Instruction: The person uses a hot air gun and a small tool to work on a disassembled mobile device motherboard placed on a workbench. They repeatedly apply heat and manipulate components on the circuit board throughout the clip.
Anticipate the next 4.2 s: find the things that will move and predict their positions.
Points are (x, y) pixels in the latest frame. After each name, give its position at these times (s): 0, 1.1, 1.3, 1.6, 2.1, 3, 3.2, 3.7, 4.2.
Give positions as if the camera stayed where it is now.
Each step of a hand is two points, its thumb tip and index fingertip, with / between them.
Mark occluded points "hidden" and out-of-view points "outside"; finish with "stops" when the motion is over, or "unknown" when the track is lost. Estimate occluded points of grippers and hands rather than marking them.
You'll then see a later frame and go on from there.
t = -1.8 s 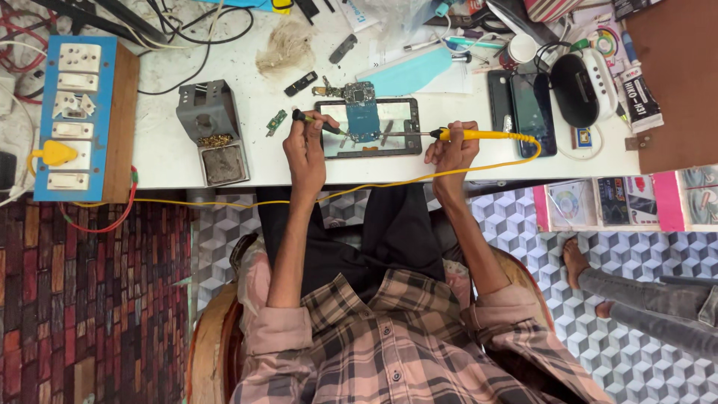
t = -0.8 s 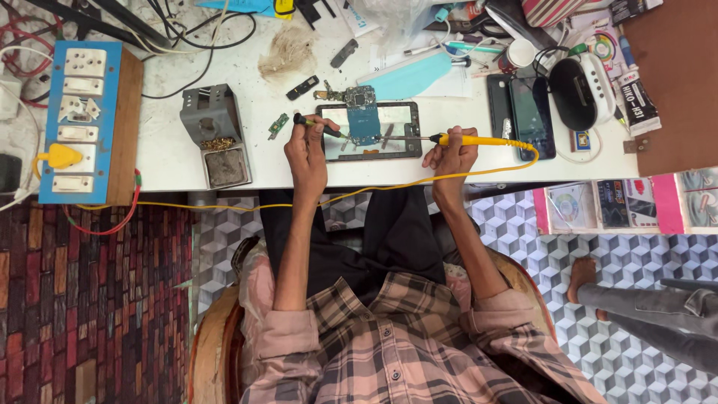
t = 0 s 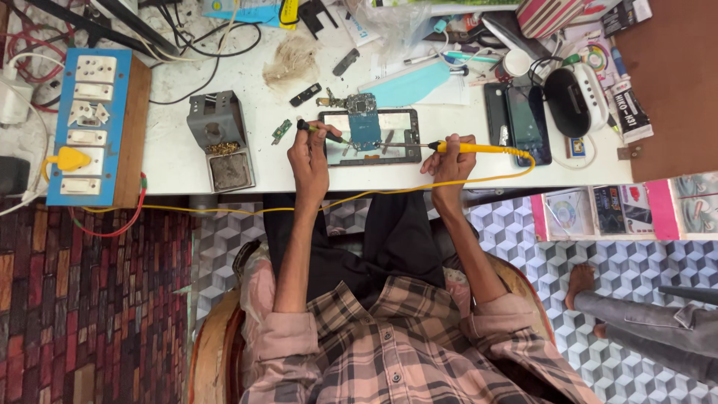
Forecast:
yellow soldering iron: (455, 147) (455, 146) (451, 147) (447, 147) (438, 129) (429, 107) (431, 113) (463, 137) (464, 143)
right hand: (456, 134)/(449, 144) (451, 134)/(449, 146) (443, 133)/(442, 147) (432, 131)/(435, 146) (414, 116)/(424, 140) (405, 104)/(415, 107) (406, 109)/(419, 111) (454, 126)/(454, 128) (466, 130)/(459, 138)

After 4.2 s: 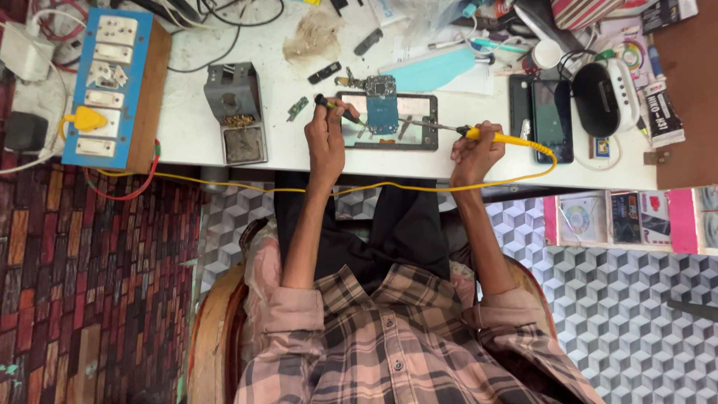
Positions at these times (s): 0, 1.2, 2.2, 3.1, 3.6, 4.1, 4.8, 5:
yellow soldering iron: (485, 135) (475, 137) (475, 137) (473, 133) (477, 137) (478, 135) (469, 127) (465, 119)
right hand: (489, 121)/(481, 129) (479, 124)/(475, 134) (477, 123)/(474, 135) (477, 122)/(471, 132) (477, 122)/(473, 134) (479, 122)/(473, 134) (461, 110)/(467, 123) (446, 106)/(458, 123)

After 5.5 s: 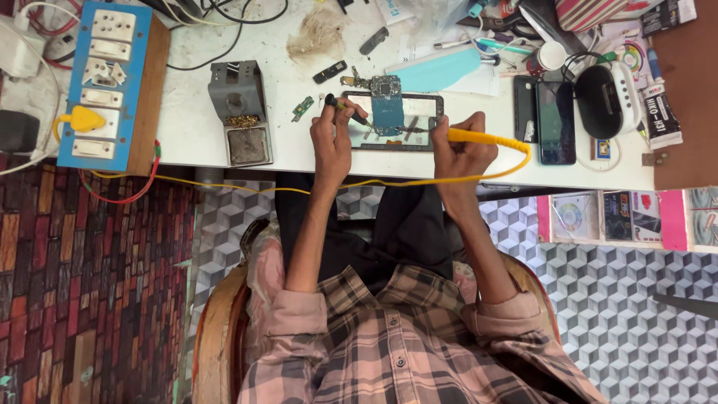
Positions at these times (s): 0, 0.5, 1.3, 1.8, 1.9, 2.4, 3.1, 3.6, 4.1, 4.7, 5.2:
yellow soldering iron: (461, 136) (472, 144) (490, 143) (485, 142) (485, 144) (482, 145) (482, 133) (498, 126) (490, 132) (494, 136) (499, 141)
small green and black screwdriver: (348, 110) (347, 111) (349, 106) (349, 105) (349, 107) (349, 101) (352, 108) (349, 108) (349, 104) (354, 107) (355, 60)
left hand: (348, 102)/(356, 110) (347, 104)/(355, 109) (348, 97)/(356, 105) (346, 97)/(356, 106) (347, 95)/(358, 103) (347, 95)/(358, 101) (352, 102)/(359, 106) (347, 100)/(356, 105) (345, 98)/(355, 102) (353, 102)/(363, 107) (353, 52)/(360, 55)
right hand: (443, 117)/(457, 138) (461, 125)/(465, 142) (497, 131)/(487, 142) (492, 130)/(482, 141) (490, 128)/(480, 139) (486, 133)/(478, 143) (474, 114)/(476, 136) (506, 110)/(498, 120) (497, 119)/(492, 132) (499, 125)/(494, 138) (509, 126)/(497, 140)

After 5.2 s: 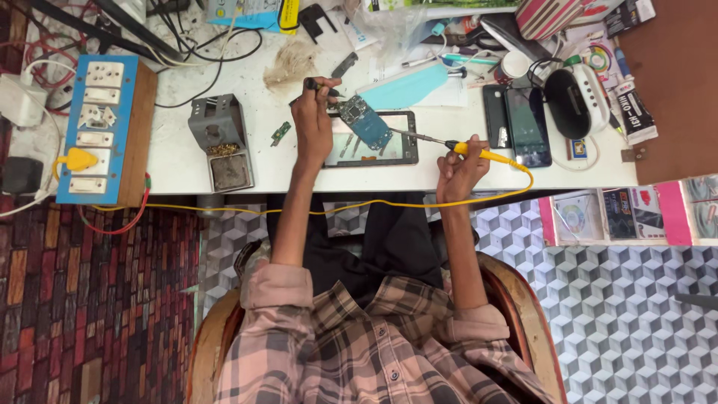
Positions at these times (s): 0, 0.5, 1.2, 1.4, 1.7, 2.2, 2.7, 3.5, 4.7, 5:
yellow soldering iron: (471, 150) (472, 148) (467, 151) (464, 148) (464, 149) (463, 145) (471, 143) (451, 144) (436, 134) (437, 134)
small green and black screwdriver: (325, 90) (320, 101) (325, 107) (327, 110) (322, 113) (323, 123) (310, 132) (318, 134) stops
blue phone motherboard: (365, 122) (377, 135) (369, 138) (369, 138) (368, 143) stops
left hand: (323, 83)/(330, 85) (316, 100)/(325, 103) (319, 100)/(331, 103) (327, 103)/(338, 108) (318, 110)/(330, 112) (323, 118)/(331, 119) (307, 128)/(321, 130) (319, 131)/(327, 133) (318, 133)/(328, 138) (315, 134)/(326, 139)
right hand: (478, 136)/(469, 150) (477, 137)/(470, 151) (475, 135)/(468, 149) (473, 135)/(464, 150) (475, 135)/(464, 151) (471, 133)/(462, 145) (474, 136)/(466, 131) (451, 135)/(444, 140) (436, 123)/(430, 134) (438, 123)/(432, 134)

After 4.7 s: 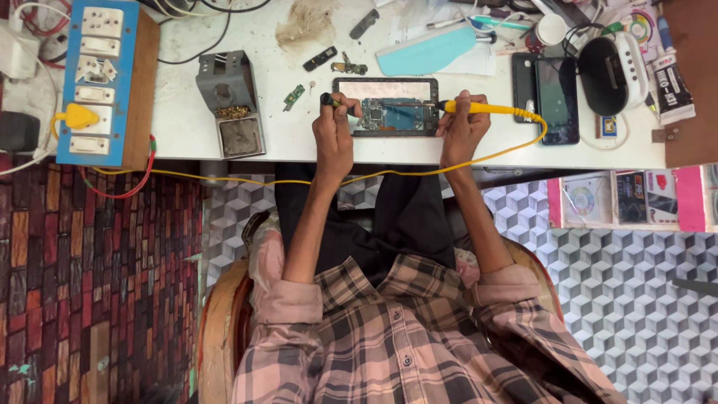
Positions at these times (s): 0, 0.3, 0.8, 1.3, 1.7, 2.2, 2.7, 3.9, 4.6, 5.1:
yellow soldering iron: (466, 107) (467, 107) (469, 108) (466, 107) (440, 84) (439, 74) (447, 70) (475, 120) (469, 131) (470, 131)
right hand: (467, 94)/(459, 106) (469, 94)/(461, 107) (469, 94)/(461, 108) (459, 93)/(459, 107) (417, 72)/(430, 88) (414, 60)/(428, 83) (421, 67)/(431, 74) (482, 102)/(473, 113) (474, 117)/(463, 127) (476, 117)/(465, 127)

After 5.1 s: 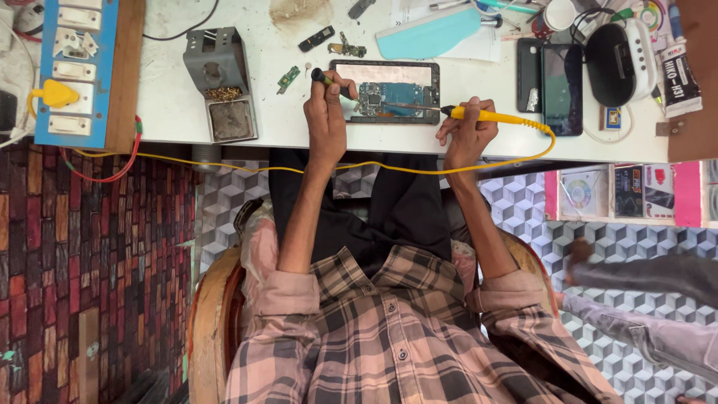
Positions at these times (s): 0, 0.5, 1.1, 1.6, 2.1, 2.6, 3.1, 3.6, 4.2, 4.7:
yellow soldering iron: (471, 113) (547, 238) (489, 119) (474, 107) (473, 105) (474, 105) (471, 108) (462, 112) (451, 115) (476, 105)
right hand: (478, 98)/(465, 109) (544, 220)/(555, 225) (497, 105)/(486, 113) (477, 92)/(473, 103) (476, 91)/(473, 104) (473, 90)/(471, 105) (471, 93)/(471, 107) (460, 96)/(463, 111) (440, 93)/(451, 120) (484, 89)/(475, 104)

